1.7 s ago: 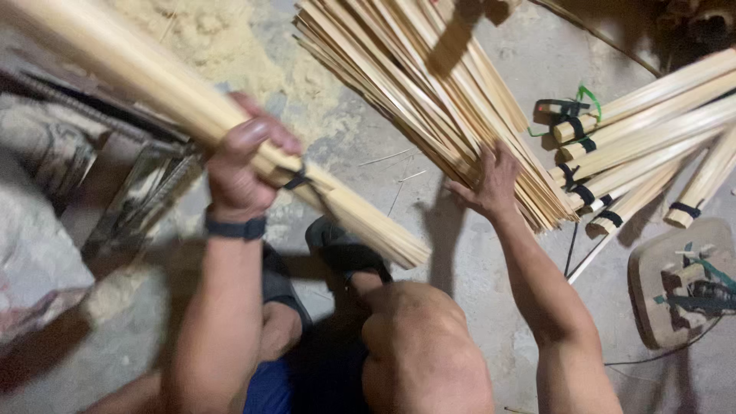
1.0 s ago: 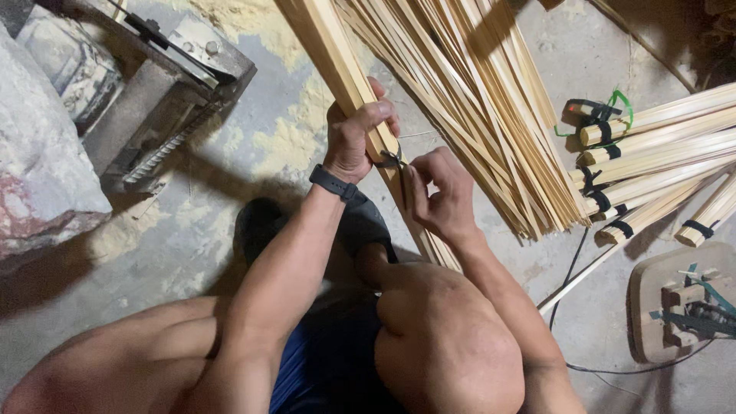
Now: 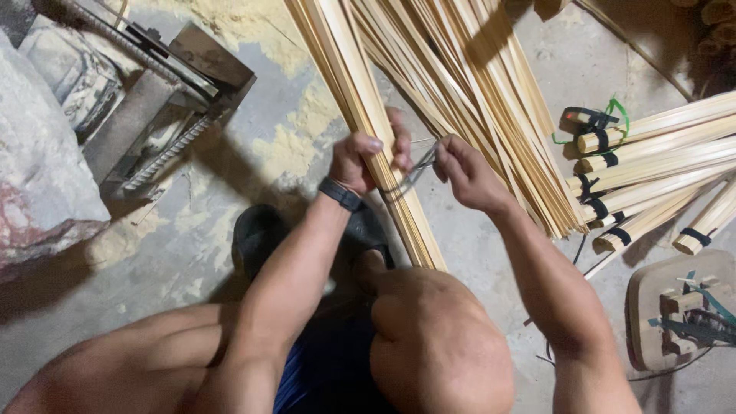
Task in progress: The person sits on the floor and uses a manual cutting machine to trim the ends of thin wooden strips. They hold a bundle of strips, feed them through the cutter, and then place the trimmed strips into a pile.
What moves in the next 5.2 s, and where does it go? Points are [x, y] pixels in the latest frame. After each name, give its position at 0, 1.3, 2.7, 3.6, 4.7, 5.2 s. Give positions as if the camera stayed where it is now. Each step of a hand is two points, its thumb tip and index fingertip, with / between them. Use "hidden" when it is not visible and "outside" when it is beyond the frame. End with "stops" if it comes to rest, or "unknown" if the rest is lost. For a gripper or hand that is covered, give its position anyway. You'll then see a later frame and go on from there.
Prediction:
bundle of thin wooden strips: [366, 121] [367, 163] [326, 185] [324, 183] [319, 183] [328, 186]
left hand: [377, 144]/[397, 122] [344, 134]/[353, 121] [277, 144]/[283, 126] [280, 143]/[291, 136] [272, 143]/[274, 130] [284, 141]/[291, 136]
right hand: [435, 151]/[432, 161] [411, 231]/[416, 212] [314, 166]/[318, 156] [309, 133]/[307, 129] [316, 157]/[319, 154] [313, 134]/[305, 130]

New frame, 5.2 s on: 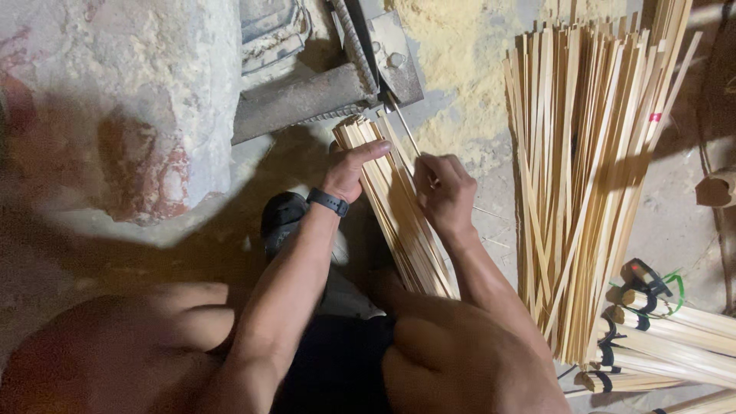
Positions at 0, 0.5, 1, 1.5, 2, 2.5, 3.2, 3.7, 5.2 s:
right hand: [422, 167]/[420, 160] [422, 163]/[423, 153] [402, 130]/[401, 124] [420, 175]/[414, 169] [415, 149]/[413, 145] [409, 177]/[410, 170] [413, 176]/[414, 176] [403, 131]/[410, 137] [418, 176]/[417, 173]

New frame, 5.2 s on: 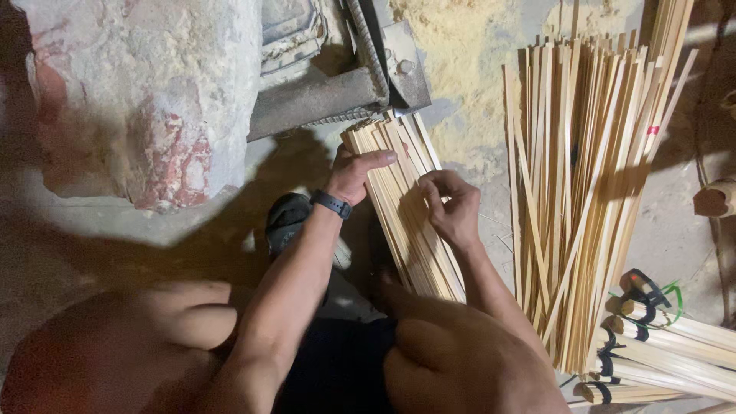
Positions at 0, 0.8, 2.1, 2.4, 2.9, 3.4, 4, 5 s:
left hand: [391, 158]/[397, 140] [380, 152]/[385, 142] [395, 156]/[395, 145] [387, 151]/[392, 148] [396, 154]/[398, 147] [392, 157]/[391, 148] [389, 154]/[390, 146] [384, 153]/[387, 153]
right hand: [422, 181]/[421, 179] [405, 130]/[405, 128] [419, 197]/[416, 190] [416, 150]/[411, 149] [423, 185]/[422, 176] [423, 163]/[422, 156] [427, 168]/[419, 163] [406, 136]/[405, 131]

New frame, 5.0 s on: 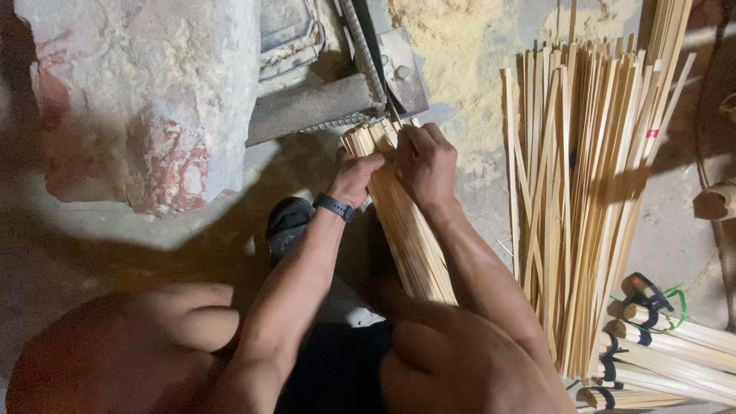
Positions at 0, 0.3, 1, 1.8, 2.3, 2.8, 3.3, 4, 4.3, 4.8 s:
left hand: [384, 157]/[387, 157] [393, 158]/[398, 144] [382, 149]/[382, 145] [390, 156]/[392, 149] [385, 158]/[389, 140] [397, 153]/[400, 149] [396, 153]/[396, 155] [394, 157]/[396, 151] stops
right hand: [405, 140]/[404, 135] [425, 189]/[429, 173] [404, 135]/[401, 132] [414, 157]/[412, 152] [410, 152]/[405, 150] [423, 185]/[416, 179] [423, 181]/[427, 170] [425, 179]/[426, 166] [420, 168]/[414, 163] [422, 189]/[421, 180]

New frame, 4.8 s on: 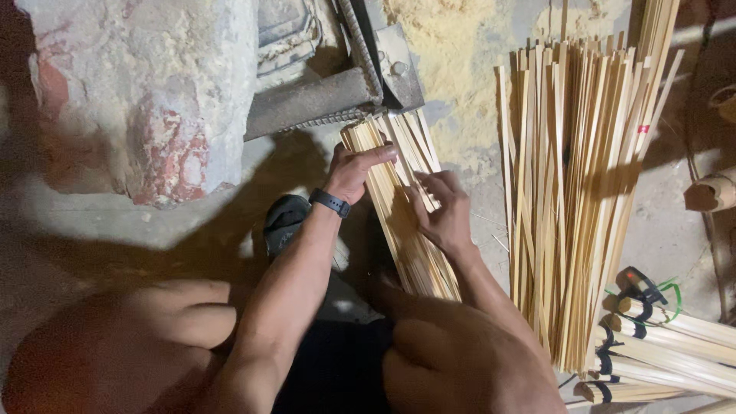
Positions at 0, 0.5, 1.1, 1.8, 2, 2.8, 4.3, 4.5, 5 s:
right hand: [418, 185]/[417, 177] [415, 162]/[411, 158] [422, 156]/[422, 154] [418, 158]/[412, 158] [421, 185]/[415, 177] [417, 174]/[414, 178] [415, 188]/[417, 171] [418, 173]/[421, 155] [403, 139]/[400, 132]

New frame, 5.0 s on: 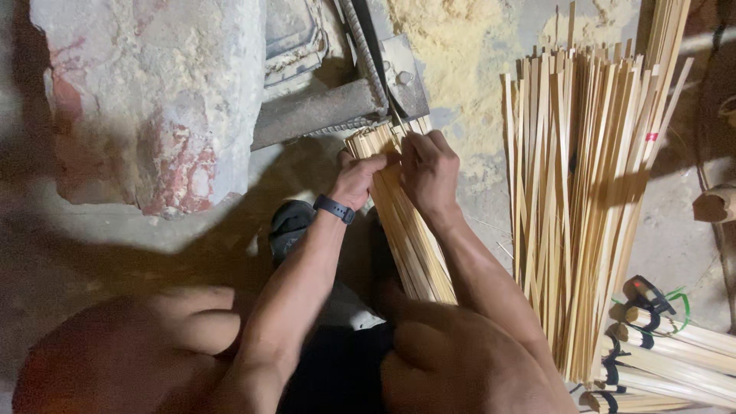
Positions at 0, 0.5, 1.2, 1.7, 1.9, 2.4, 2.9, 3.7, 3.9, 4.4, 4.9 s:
right hand: [408, 146]/[405, 139] [421, 180]/[416, 176] [423, 188]/[418, 181] [423, 169]/[422, 163] [424, 191]/[421, 184] [427, 177]/[427, 170] [397, 150]/[405, 148] [430, 190]/[420, 186] [417, 160]/[413, 159] [424, 191]/[419, 183] [425, 179]/[430, 167]

